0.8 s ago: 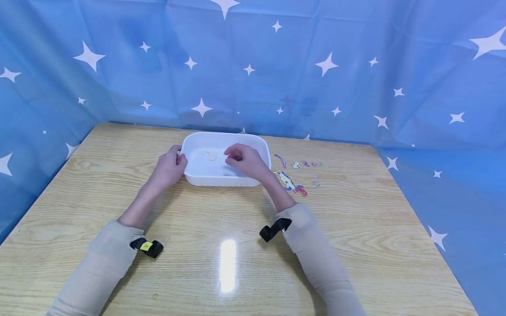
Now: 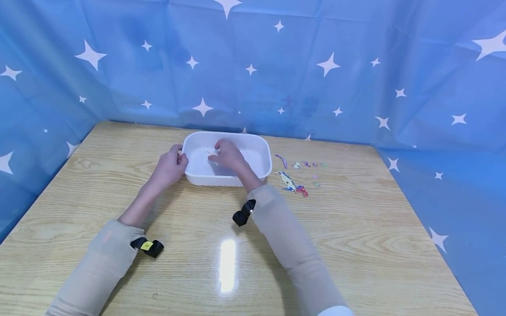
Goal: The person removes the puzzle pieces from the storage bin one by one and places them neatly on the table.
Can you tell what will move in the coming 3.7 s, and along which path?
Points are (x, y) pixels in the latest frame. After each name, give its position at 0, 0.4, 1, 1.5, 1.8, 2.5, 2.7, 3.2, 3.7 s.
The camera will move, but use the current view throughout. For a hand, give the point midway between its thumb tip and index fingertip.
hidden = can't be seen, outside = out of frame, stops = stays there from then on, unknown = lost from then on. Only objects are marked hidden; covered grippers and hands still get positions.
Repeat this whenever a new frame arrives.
small pale yellow puzzle piece: (209, 155) (207, 158) (207, 155) (212, 152) (224, 151) (260, 150) (276, 152) (314, 160) (325, 170)
right hand: (218, 154) (217, 157) (217, 154) (217, 154) (228, 153) (264, 153) (280, 154) (318, 162) (331, 174)

